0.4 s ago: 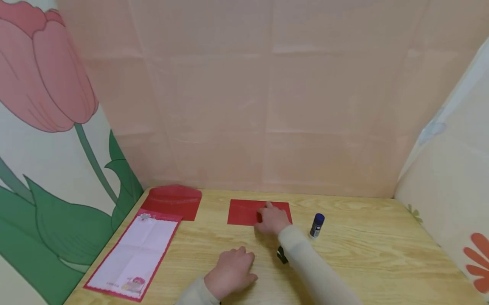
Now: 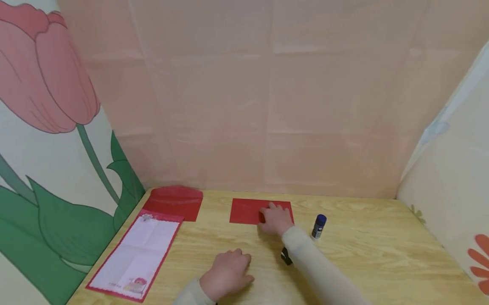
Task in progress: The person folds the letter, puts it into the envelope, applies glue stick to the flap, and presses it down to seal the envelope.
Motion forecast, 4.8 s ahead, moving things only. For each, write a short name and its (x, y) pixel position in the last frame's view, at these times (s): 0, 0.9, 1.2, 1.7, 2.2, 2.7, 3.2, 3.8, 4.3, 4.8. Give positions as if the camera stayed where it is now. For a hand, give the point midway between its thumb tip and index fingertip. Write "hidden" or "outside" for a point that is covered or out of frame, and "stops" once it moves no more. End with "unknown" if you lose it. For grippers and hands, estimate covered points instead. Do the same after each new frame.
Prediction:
white letter with pink border: (139, 253) (139, 253) (139, 253) (139, 253) (140, 254) (140, 253) (140, 253) (143, 252) (153, 248) (180, 234)
left hand: (259, 275) (244, 261) (209, 245) (147, 241) (141, 246) (141, 248) (139, 246) (137, 246) (141, 236) (169, 224)
right hand: (269, 219) (277, 229) (280, 238) (291, 250) (292, 252) (292, 253) (292, 253) (291, 254) (292, 254) (289, 246)

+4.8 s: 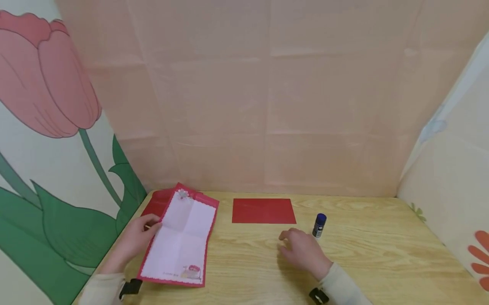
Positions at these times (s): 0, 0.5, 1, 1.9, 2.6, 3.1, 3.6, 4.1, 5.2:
white letter with pink border: (181, 235) (220, 229) (243, 223) (254, 231) (257, 249) (254, 254) (257, 252) (262, 252) (253, 259)
left hand: (171, 225) (204, 220) (225, 216) (234, 223) (235, 225) (239, 227) (247, 226) (261, 231) (264, 239)
right hand: (289, 245) (278, 241) (278, 231) (290, 223) (291, 224) (285, 229) (284, 227) (277, 225) (266, 230)

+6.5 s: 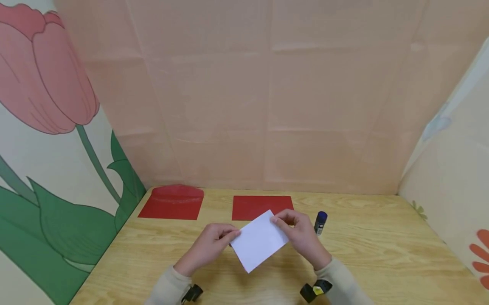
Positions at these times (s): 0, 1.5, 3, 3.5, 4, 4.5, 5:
red envelope: (173, 202) (173, 202) (178, 212) (188, 226) (192, 231) stops
white letter with pink border: (259, 241) (259, 220) (264, 237) stops
left hand: (250, 237) (246, 235) (208, 235) (217, 254) (202, 242) (192, 235) (192, 235)
right hand: (281, 221) (284, 224) (285, 230) stops

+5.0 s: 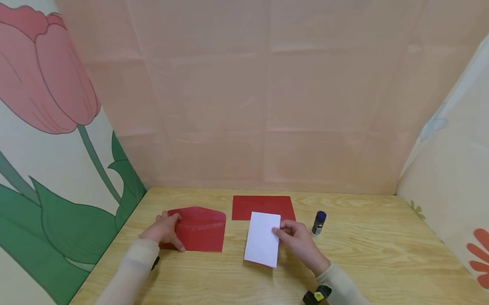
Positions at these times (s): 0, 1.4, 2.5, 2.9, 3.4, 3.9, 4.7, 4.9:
red envelope: (192, 230) (242, 243) (256, 250) (258, 250) (258, 249) (258, 238) (255, 223) (256, 224)
white letter with pink border: (263, 240) (268, 214) (262, 218) (261, 224) (258, 226) (266, 219) (271, 216) (271, 220)
left hand: (192, 234) (234, 241) (250, 244) (251, 244) (251, 243) (241, 227) (244, 220) (245, 219)
right hand: (283, 231) (288, 215) (281, 217) (279, 220) (274, 226) (281, 229) (286, 222) (285, 222)

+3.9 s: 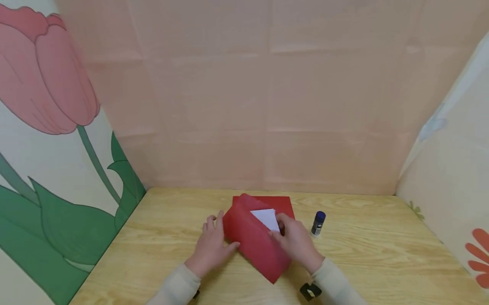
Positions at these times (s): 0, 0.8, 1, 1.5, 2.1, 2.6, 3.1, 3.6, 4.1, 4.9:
red envelope: (258, 238) (254, 223) (255, 225) (260, 231) (262, 233) (264, 232) (272, 242) (266, 245) (264, 245) (264, 239)
left hand: (241, 227) (244, 220) (244, 220) (247, 220) (248, 223) (254, 233) (247, 225) (242, 244) (239, 247) (251, 260)
right hand: (280, 230) (285, 222) (285, 222) (282, 219) (282, 222) (280, 225) (279, 225) (276, 234) (284, 250) (284, 247)

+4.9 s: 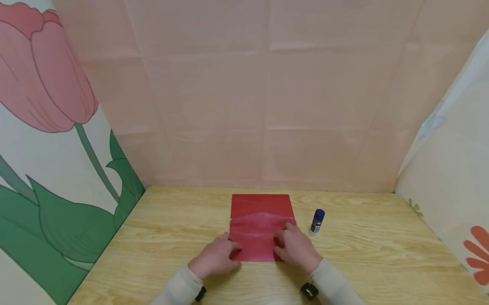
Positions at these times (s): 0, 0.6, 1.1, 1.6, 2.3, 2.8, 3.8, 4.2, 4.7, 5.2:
blue glue stick: (317, 221) (317, 221) (317, 221) (317, 221) (317, 221) (318, 221) (312, 224) (299, 224) (276, 234) (262, 245)
left hand: (251, 258) (249, 252) (249, 253) (249, 251) (241, 243) (232, 239) (226, 239) (243, 234) (265, 230) (273, 229)
right hand: (284, 245) (282, 243) (281, 245) (292, 225) (327, 213) (326, 223) (318, 226) (304, 229) (282, 238) (268, 249)

